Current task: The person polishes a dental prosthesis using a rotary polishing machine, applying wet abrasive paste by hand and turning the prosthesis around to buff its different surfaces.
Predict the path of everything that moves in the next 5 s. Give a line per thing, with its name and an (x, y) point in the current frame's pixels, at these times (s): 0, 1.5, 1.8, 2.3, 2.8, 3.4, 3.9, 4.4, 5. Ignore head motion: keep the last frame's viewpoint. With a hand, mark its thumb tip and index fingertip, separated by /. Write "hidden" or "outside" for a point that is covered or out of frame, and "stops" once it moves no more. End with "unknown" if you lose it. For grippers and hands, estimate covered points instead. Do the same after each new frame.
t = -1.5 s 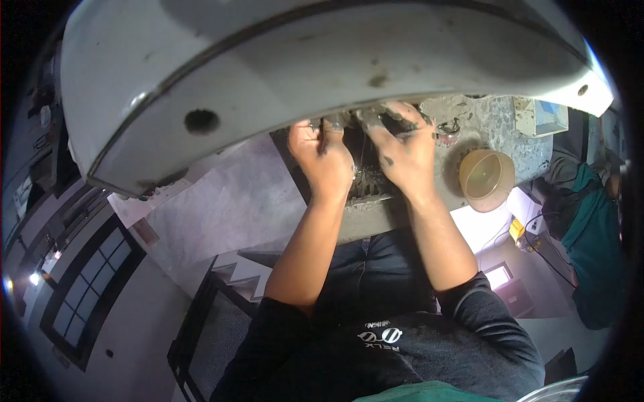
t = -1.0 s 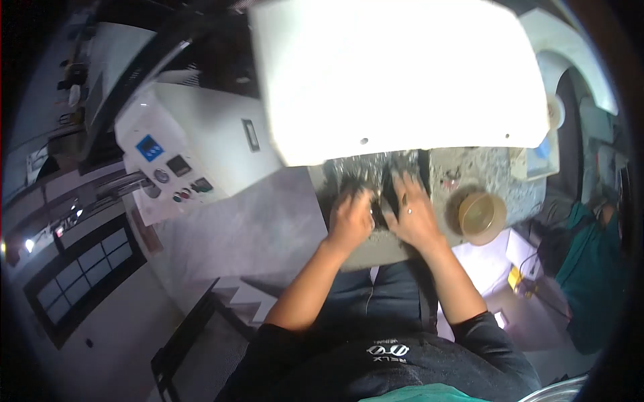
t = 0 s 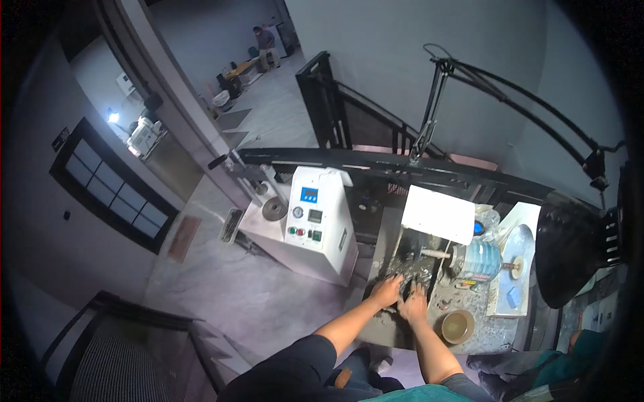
left hand: (397, 285)/(400, 278) (399, 286)/(401, 278) (400, 285)/(401, 276) (400, 287)/(401, 276) (396, 275)/(397, 265) (406, 262)/(405, 261) stops
right hand: (399, 299)/(416, 281) (398, 300)/(416, 280) (399, 300)/(415, 280) (399, 300)/(417, 280) (403, 289)/(409, 268) (422, 280)/(428, 268) (419, 274)/(420, 266) stops

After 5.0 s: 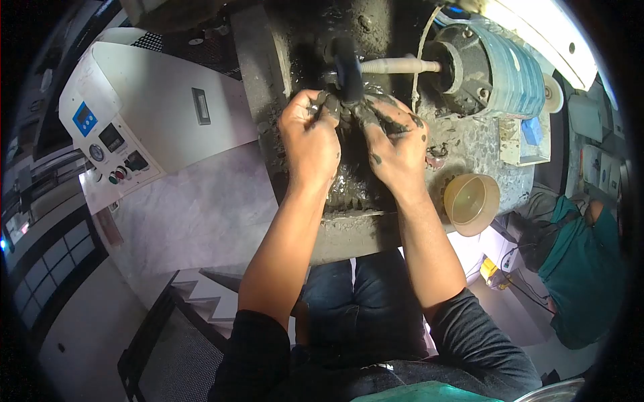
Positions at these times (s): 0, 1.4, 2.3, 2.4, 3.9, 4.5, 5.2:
small pink dental prosthesis with white teeth: (348, 105) (336, 143) (344, 105) (344, 114) (340, 121) (346, 104) (340, 134)
left hand: (335, 106)/(335, 102) (312, 153)/(307, 153) (331, 111)/(328, 108) (330, 119)/(326, 116) (329, 122)/(325, 122) (331, 109)/(333, 105) (320, 146)/(318, 143)
right hand: (373, 124)/(368, 103) (346, 222)/(342, 204) (369, 128)/(364, 112) (367, 131)/(362, 111) (402, 186)/(393, 142) (366, 124)/(366, 104) (370, 159)/(375, 121)

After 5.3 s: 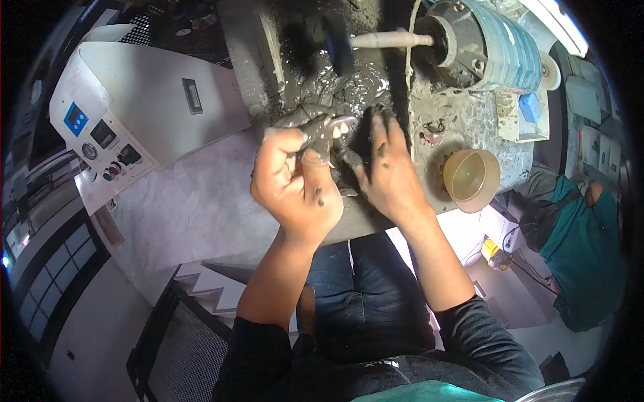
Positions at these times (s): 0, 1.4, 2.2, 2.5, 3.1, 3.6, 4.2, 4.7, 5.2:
small pink dental prosthesis with white teeth: (341, 126) (348, 81) (330, 77) (334, 77) (338, 77) (340, 77) (343, 79) (342, 77) (334, 75)
left hand: (315, 138)/(308, 138) (330, 90)/(327, 86) (305, 77)/(310, 69) (312, 84)/(314, 78) (315, 83)/(320, 77) (314, 83)/(317, 76) (325, 85)/(324, 77) (317, 84)/(317, 75) (315, 82)/(319, 74)
right hand: (361, 157)/(373, 119) (368, 101)/(363, 87) (360, 94)/(356, 83) (360, 99)/(354, 86) (361, 93)/(358, 82) (362, 94)/(358, 81) (368, 101)/(364, 81) (363, 95)/(360, 79) (359, 98)/(357, 85)

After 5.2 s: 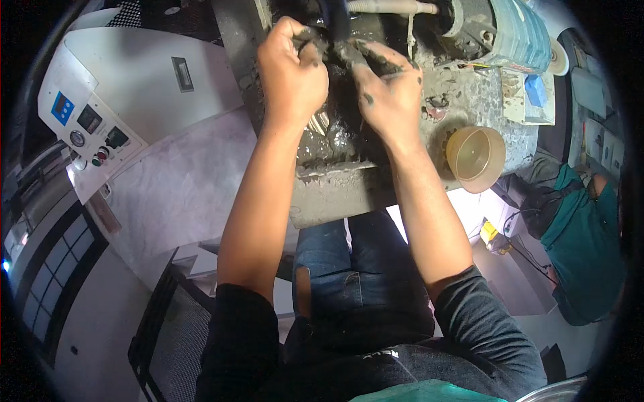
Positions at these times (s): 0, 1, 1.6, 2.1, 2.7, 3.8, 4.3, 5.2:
small pink dental prosthesis with white teeth: (330, 42) (342, 75) (354, 49) (351, 38) (352, 38) (368, 91) (368, 89) (347, 41)
left hand: (309, 49)/(312, 41) (335, 90)/(319, 71) (347, 61)/(340, 50) (331, 49)/(326, 44) (333, 55)/(324, 50) (343, 112)/(332, 89) (336, 107)/(330, 94) (332, 43)/(327, 38)
right hand: (357, 66)/(355, 53) (370, 101)/(366, 68) (386, 74)/(379, 50) (379, 58)/(375, 38) (372, 53)/(367, 36) (412, 114)/(411, 62) (353, 181)/(342, 153) (373, 54)/(368, 35)

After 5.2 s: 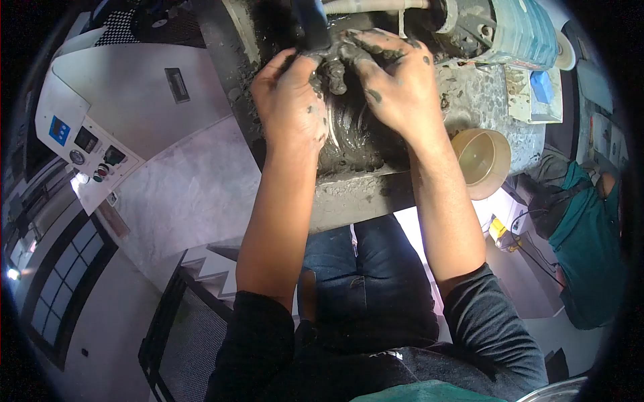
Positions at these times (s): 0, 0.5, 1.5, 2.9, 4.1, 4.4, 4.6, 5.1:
left hand: (314, 51)/(309, 45) (317, 62)/(306, 45) (319, 60)/(315, 50) (322, 60)/(318, 54) (314, 54)/(311, 44) (317, 65)/(309, 48) (310, 62)/(304, 47) (320, 61)/(314, 54)
right hand: (360, 59)/(354, 37) (366, 68)/(360, 45) (363, 65)/(359, 48) (361, 70)/(359, 49) (350, 61)/(352, 42) (354, 70)/(354, 50) (353, 65)/(353, 46) (357, 69)/(357, 52)

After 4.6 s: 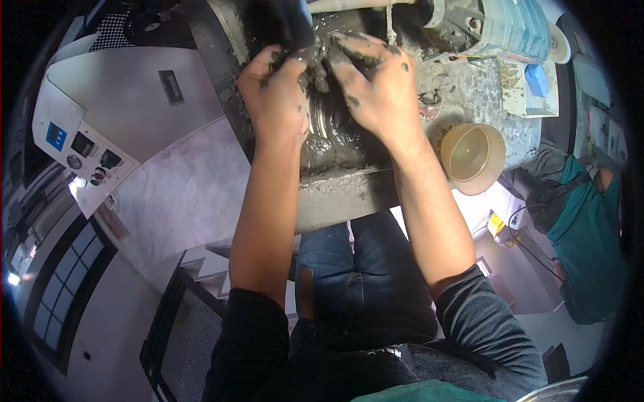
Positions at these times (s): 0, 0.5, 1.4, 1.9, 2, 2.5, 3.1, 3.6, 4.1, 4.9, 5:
small pink dental prosthesis with white teeth: (313, 48) (315, 46) (321, 97) (316, 86) (319, 81) (315, 49) stops
left hand: (298, 61)/(292, 46) (308, 60)/(302, 53) (309, 103)/(295, 92) (301, 91)/(293, 86) (307, 88)/(300, 82) (303, 56)/(298, 50) (300, 58)/(300, 49) (305, 49)/(301, 44) (306, 59)/(304, 49) stops
right hand: (340, 63)/(340, 44) (344, 67)/(345, 50) (325, 163)/(313, 132) (402, 131)/(386, 93) (423, 129)/(418, 74) (353, 63)/(347, 39) (354, 67)/(343, 41) (343, 58)/(344, 41) (349, 69)/(347, 50) stops

